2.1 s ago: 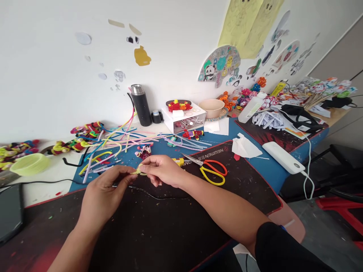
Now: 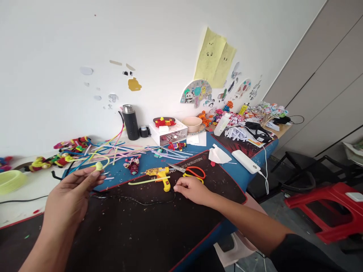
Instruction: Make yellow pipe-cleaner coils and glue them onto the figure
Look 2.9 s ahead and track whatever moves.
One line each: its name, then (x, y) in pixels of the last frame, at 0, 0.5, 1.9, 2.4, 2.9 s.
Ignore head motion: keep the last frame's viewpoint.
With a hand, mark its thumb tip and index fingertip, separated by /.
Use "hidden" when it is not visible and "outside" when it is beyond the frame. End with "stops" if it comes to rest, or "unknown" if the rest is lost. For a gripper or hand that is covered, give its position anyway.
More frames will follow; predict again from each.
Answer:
small yellow pipe-cleaner coil: (99, 166) (58, 165) (97, 169) (102, 169) (107, 168)
red lighter: hidden (72, 225) (111, 180) (117, 183) (116, 194)
left hand: (106, 173)/(97, 169) (69, 170)/(54, 171) (99, 173)/(93, 174) unknown
right hand: (171, 187)/(176, 192) (149, 187)/(152, 188) (103, 179)/(116, 175) (110, 178)/(116, 182) (105, 190)/(109, 194)

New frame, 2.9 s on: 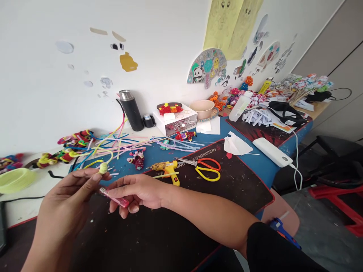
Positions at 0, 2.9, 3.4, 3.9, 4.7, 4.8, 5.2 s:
small yellow pipe-cleaner coil: (103, 168) hidden (119, 176) stops
red lighter: (116, 198) (130, 184) (130, 183) (128, 185) (128, 186) (128, 186) (130, 184)
right hand: (99, 197)/(108, 198) (117, 188)/(134, 195) (118, 189)/(134, 194) (117, 191)/(132, 196) (113, 194)/(129, 198) (113, 195)/(128, 199) (114, 191)/(131, 195)

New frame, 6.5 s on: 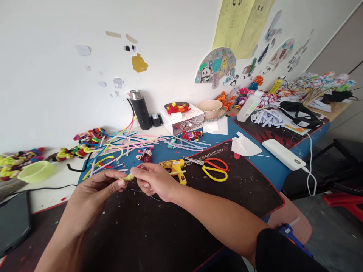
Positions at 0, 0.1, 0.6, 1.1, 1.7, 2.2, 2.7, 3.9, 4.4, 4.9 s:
small yellow pipe-cleaner coil: (130, 177) (131, 176) (129, 185) (129, 182) (130, 187) (127, 180) (126, 176) (129, 179) (126, 174) (120, 170)
left hand: (126, 180)/(125, 177) (126, 180)/(124, 178) (125, 187)/(122, 185) (126, 185)/(124, 183) (126, 188)/(124, 185) (126, 176)/(126, 172) (128, 178)/(130, 173) (130, 179)/(132, 171) (127, 176)/(127, 170) (120, 174)/(118, 166)
right hand: (123, 170)/(140, 176) (123, 169)/(141, 176) (119, 179)/(137, 181) (122, 177)/(140, 180) (120, 183)/(139, 181) (120, 178)/(139, 177) (119, 178)/(139, 177) (122, 171)/(138, 177) (122, 170)/(134, 179) (122, 174)/(136, 190)

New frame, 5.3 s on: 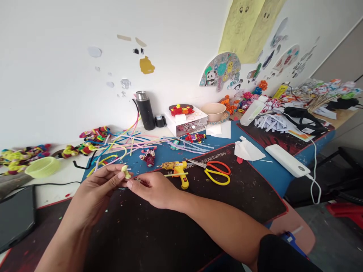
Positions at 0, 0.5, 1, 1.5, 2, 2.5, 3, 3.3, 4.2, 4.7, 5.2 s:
small yellow pipe-cleaner coil: (125, 172) (128, 175) (130, 177) (131, 178) (133, 178) (133, 179) (133, 179) (134, 179) (134, 179) (134, 179) (129, 175)
red lighter: (140, 181) (142, 183) (143, 183) (142, 184) (143, 184) (143, 184) (143, 184) (142, 185) (143, 184) (142, 184) (146, 172)
left hand: (126, 174)/(124, 168) (128, 176)/(126, 171) (129, 177)/(126, 172) (131, 179)/(127, 175) (134, 179)/(132, 175) (134, 179)/(132, 175) (135, 179)/(132, 175) (134, 180)/(133, 176) (136, 179)/(133, 176) (135, 180)/(132, 177) (130, 175)/(128, 172)
right hand: (122, 186)/(142, 194) (128, 188)/(143, 194) (129, 189)/(143, 194) (129, 189)/(144, 194) (130, 191)/(144, 194) (130, 192)/(145, 194) (131, 193)/(144, 195) (132, 193)/(145, 195) (133, 192)/(145, 194) (130, 194)/(144, 197) (128, 178)/(140, 185)

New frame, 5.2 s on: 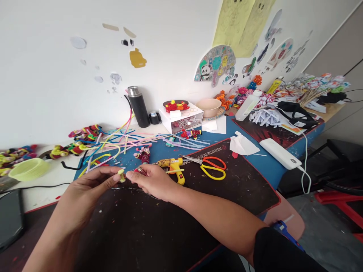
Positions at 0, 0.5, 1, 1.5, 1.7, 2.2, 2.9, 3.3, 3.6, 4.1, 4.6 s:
small yellow pipe-cleaner coil: (121, 175) (127, 183) (128, 176) (127, 175) (122, 171) (124, 171) (128, 175) (129, 175) (130, 176) (131, 176) (116, 168)
red lighter: (140, 171) (139, 170) (141, 165) (140, 165) (139, 168) (134, 179) (136, 182) (136, 182) (136, 182) (137, 181) (123, 200)
left hand: (123, 174)/(121, 171) (130, 178)/(127, 174) (130, 180)/(126, 175) (128, 178)/(126, 174) (122, 175)/(120, 170) (122, 174)/(122, 169) (128, 177)/(127, 173) (129, 178)/(128, 174) (130, 178)/(128, 174) (130, 179)/(128, 174) (116, 172)/(111, 168)
right hand: (120, 178)/(134, 184) (124, 174)/(139, 178) (125, 167)/(139, 173) (124, 168)/(137, 174) (122, 170)/(137, 177) (118, 185)/(138, 190) (128, 189)/(140, 193) (128, 190)/(141, 193) (128, 190)/(140, 193) (128, 189)/(140, 192) (108, 215)/(126, 205)

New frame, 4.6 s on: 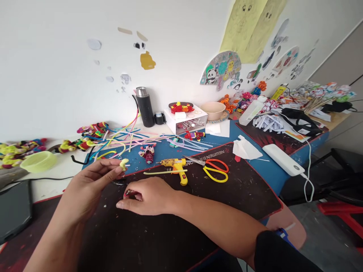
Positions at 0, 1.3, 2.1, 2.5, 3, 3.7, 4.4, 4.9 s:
small yellow pipe-cleaner coil: (124, 164) (134, 171) (132, 171) (133, 174) (134, 171) (135, 173) (137, 169) (133, 168)
red lighter: (129, 196) (125, 212) stops
left hand: (124, 167)/(118, 164) (135, 176)/(133, 168) (134, 175)/(134, 171) (137, 176)/(134, 176) (138, 174)/(137, 171) (136, 174)/(138, 173) (137, 172)/(138, 170) (132, 169)/(133, 167)
right hand: (114, 209)/(131, 201) (131, 166)/(143, 171) (132, 167)/(138, 169) (130, 170)/(139, 173) (134, 165)/(142, 170) (132, 166)/(142, 172) (136, 162)/(142, 168) (131, 170)/(141, 169)

